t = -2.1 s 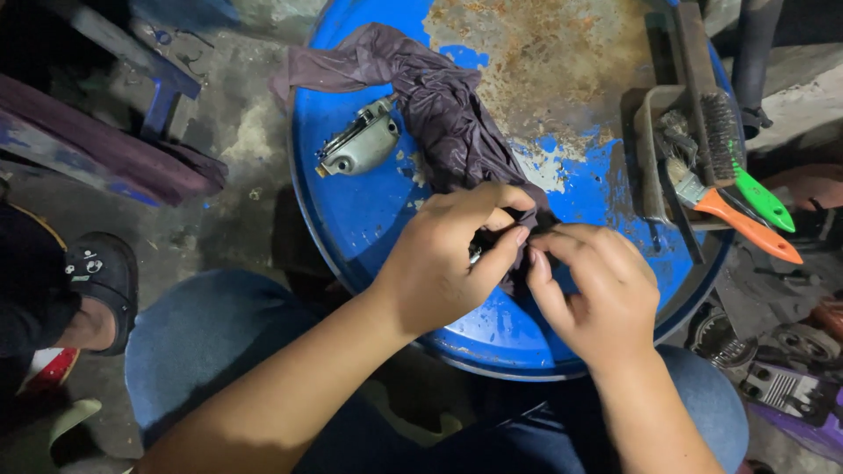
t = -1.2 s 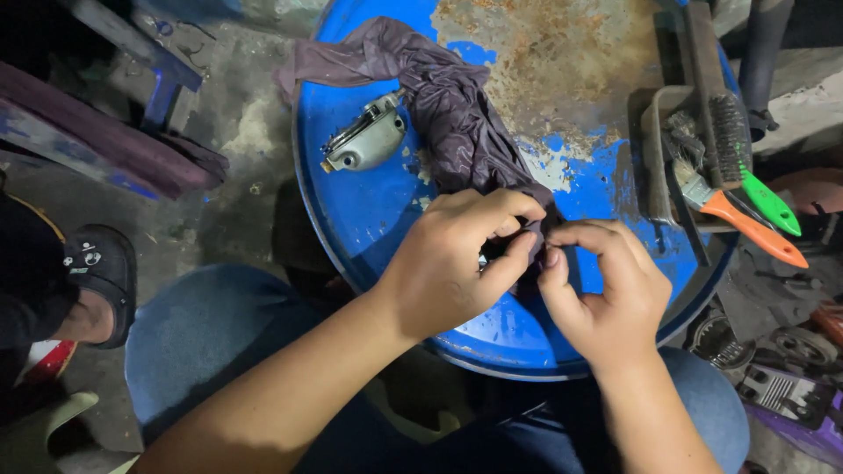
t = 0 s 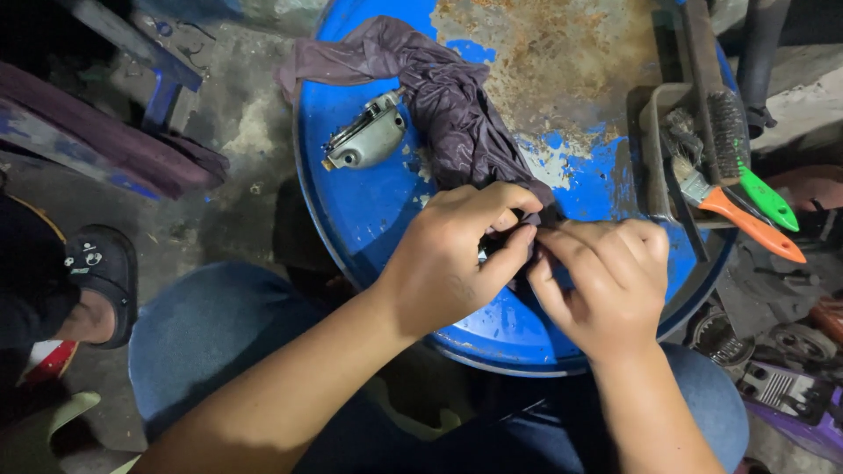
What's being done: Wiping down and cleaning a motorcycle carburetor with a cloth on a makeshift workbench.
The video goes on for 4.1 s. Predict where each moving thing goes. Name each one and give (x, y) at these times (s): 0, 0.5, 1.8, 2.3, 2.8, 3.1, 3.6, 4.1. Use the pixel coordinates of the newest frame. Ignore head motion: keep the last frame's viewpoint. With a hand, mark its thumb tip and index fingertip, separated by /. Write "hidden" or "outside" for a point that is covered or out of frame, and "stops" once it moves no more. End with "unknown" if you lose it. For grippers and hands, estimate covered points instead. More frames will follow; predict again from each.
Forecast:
gray metal carburetor body: (490, 248) (491, 250) (490, 250) (491, 251) (495, 271) stops
left hand: (529, 230)/(535, 209) (532, 234)/(538, 216) (532, 234)/(537, 218) (531, 232)/(538, 215) (538, 255)/(557, 231) (533, 248)/(555, 234) (541, 245)/(560, 233) (539, 245)/(562, 233)
right hand: (541, 243)/(542, 236) (548, 242)/(550, 246) (566, 235)/(563, 245) (545, 242)/(546, 246) (561, 238)/(562, 245) (572, 233)/(576, 244) (573, 230)/(573, 239) (561, 238)/(561, 241)

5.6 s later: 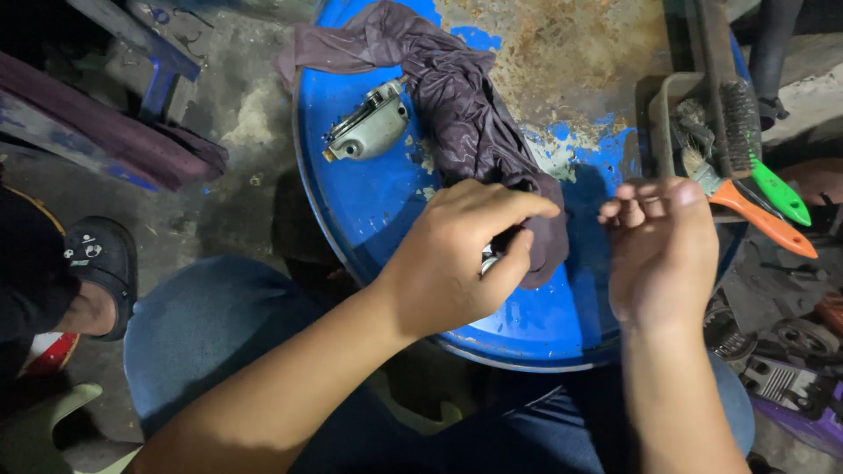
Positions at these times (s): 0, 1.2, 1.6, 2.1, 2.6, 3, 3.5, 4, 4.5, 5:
gray metal carburetor body: (493, 252) (479, 241) (469, 229) (489, 258) (488, 252) (478, 244) (476, 253) (479, 247) (463, 233) (471, 210)
dark purple cloth: (468, 116) (521, 168) (532, 157) (514, 135) (493, 119) stops
left hand: (528, 232)/(555, 214) (478, 277)/(491, 198) (481, 273)/(493, 188) (480, 291)/(513, 215) (511, 308)/(507, 198) (491, 300)/(477, 201) (486, 296)/(473, 226) (486, 305)/(482, 198) (466, 279)/(467, 198) (476, 250)/(471, 166)
right hand: (683, 189)/(651, 197) (769, 188)/(735, 140) (808, 186)/(790, 181) (706, 199)/(698, 161) (562, 234)/(568, 223) (551, 237)/(551, 226) (518, 255)/(495, 216) (504, 303)/(516, 177) (558, 240)/(517, 178) (560, 238)/(538, 175)

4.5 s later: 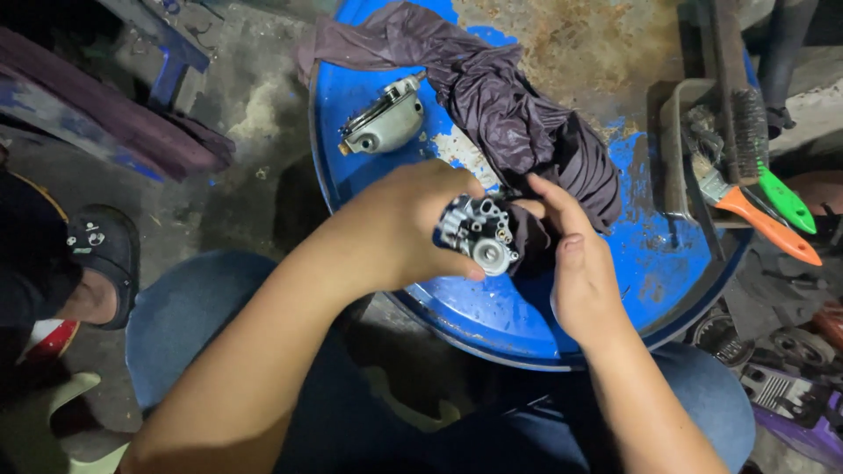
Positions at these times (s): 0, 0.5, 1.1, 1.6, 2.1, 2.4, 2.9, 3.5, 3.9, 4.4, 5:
gray metal carburetor body: (477, 232) (485, 209) (489, 217) (493, 208) (527, 213) (535, 221) (561, 245) (565, 270) (549, 243) (551, 226) (534, 199)
dark purple cloth: (507, 118) (508, 117) (512, 117) (515, 113) (518, 110) (521, 108) (526, 121) (525, 125) (522, 121) (511, 115) (516, 114)
left hand: (479, 278)/(482, 198) (489, 249)/(486, 166) (497, 269)/(494, 171) (504, 233)/(505, 167) (519, 263)/(545, 180) (512, 268)/(556, 203) (524, 262)/(579, 249) (558, 275)/(592, 289) (545, 286)/(566, 228) (540, 278)/(553, 203) (513, 215)/(535, 194)
right hand: (575, 241)/(531, 180) (575, 239)/(552, 177) (562, 255)/(576, 170) (571, 271)/(570, 181) (594, 334)/(631, 217) (606, 341)/(648, 205) (677, 319)/(680, 193) (651, 239)/(578, 236) (620, 232)/(582, 206) (631, 213)/(619, 216) (666, 217)/(685, 187)

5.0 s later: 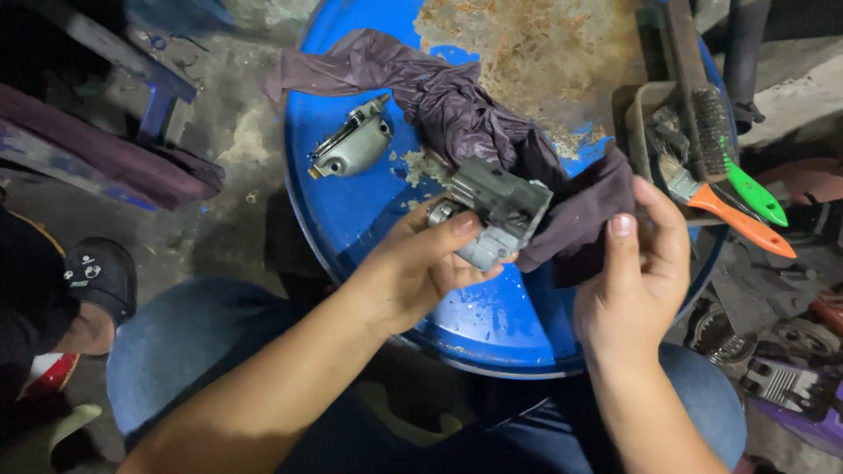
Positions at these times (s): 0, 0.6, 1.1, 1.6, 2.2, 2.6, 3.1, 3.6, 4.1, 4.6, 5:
gray metal carburetor body: (493, 211) (484, 195) (491, 196) (494, 198) (497, 199) (488, 184) (464, 177) (455, 167) (472, 179) (470, 187) (457, 173)
dark purple cloth: (474, 129) (465, 123) (462, 118) (468, 119) (462, 116) (462, 111) (459, 107) stops
left hand: (470, 228)/(495, 206) (469, 176)/(488, 217) (492, 194)/(493, 199) (482, 205)/(498, 200) (486, 209)/(494, 205) (462, 188)/(499, 186) (443, 181)/(489, 187) (430, 160)/(470, 183) (452, 180)/(505, 200) (464, 184)/(480, 172) (429, 168)/(496, 185)
right hand: (624, 220)/(642, 189) (522, 266)/(514, 255) (518, 262)/(513, 247) (518, 273)/(522, 250) (511, 281)/(510, 259) (523, 252)/(513, 244) (525, 255)/(518, 238) (481, 262)/(469, 242) (509, 248)/(515, 225) (510, 253)/(512, 226) (506, 261)/(504, 229)

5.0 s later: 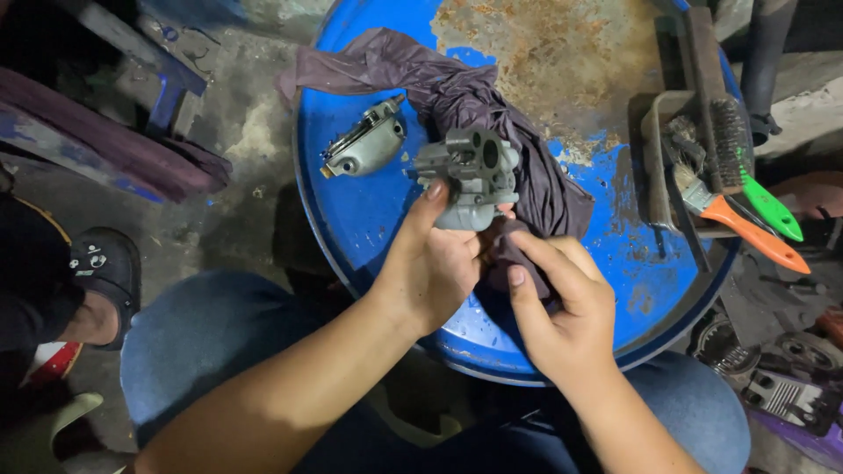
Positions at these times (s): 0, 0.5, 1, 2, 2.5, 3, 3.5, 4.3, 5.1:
gray metal carburetor body: (469, 176) (457, 170) (487, 189) (478, 186) (482, 196) (508, 232) (517, 242) (524, 261) (546, 297)
dark purple cloth: (472, 108) (477, 104) (471, 117) (470, 112) (473, 115) (480, 125) (480, 125) (485, 133) (487, 136)
left hand: (442, 171)/(506, 190) (410, 166)/(491, 180) (452, 189)/(525, 194) (467, 168)/(501, 189) (433, 188)/(501, 204) (464, 228)/(531, 229) (480, 231)/(540, 240) (499, 254)/(530, 265) (532, 347)/(535, 243)
right hand: (516, 268)/(515, 235) (502, 273)/(492, 244) (568, 268)/(576, 235) (527, 265)/(525, 225) (571, 271)/(584, 224) (583, 275)/(579, 251) (579, 273)/(581, 258) (599, 250)/(591, 241) (661, 226)/(646, 214)

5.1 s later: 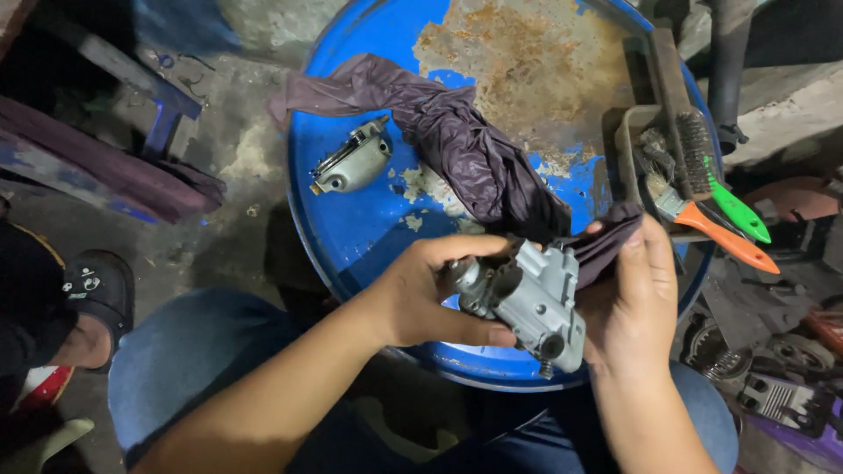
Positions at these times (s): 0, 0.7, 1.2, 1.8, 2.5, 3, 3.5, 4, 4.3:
gray metal carburetor body: (527, 300) (526, 306) (533, 322) (527, 314) (521, 302) (519, 300) (510, 284) (499, 266) (496, 260)
left hand: (515, 347)/(516, 249) (510, 356)/(545, 282) (492, 371)/(552, 327) (489, 349)/(545, 319) (495, 311)/(541, 311) (496, 311)/(540, 311) (488, 287)/(533, 289) (470, 275)/(518, 269) (479, 303)/(513, 238)
right hand: (634, 230)/(621, 219) (602, 254)/(575, 246) (601, 280)/(569, 268) (578, 279)/(572, 276) (585, 265)/(566, 264) (591, 263)/(562, 256) (561, 269)/(564, 262) (545, 246)/(541, 246) (598, 230)/(594, 216)

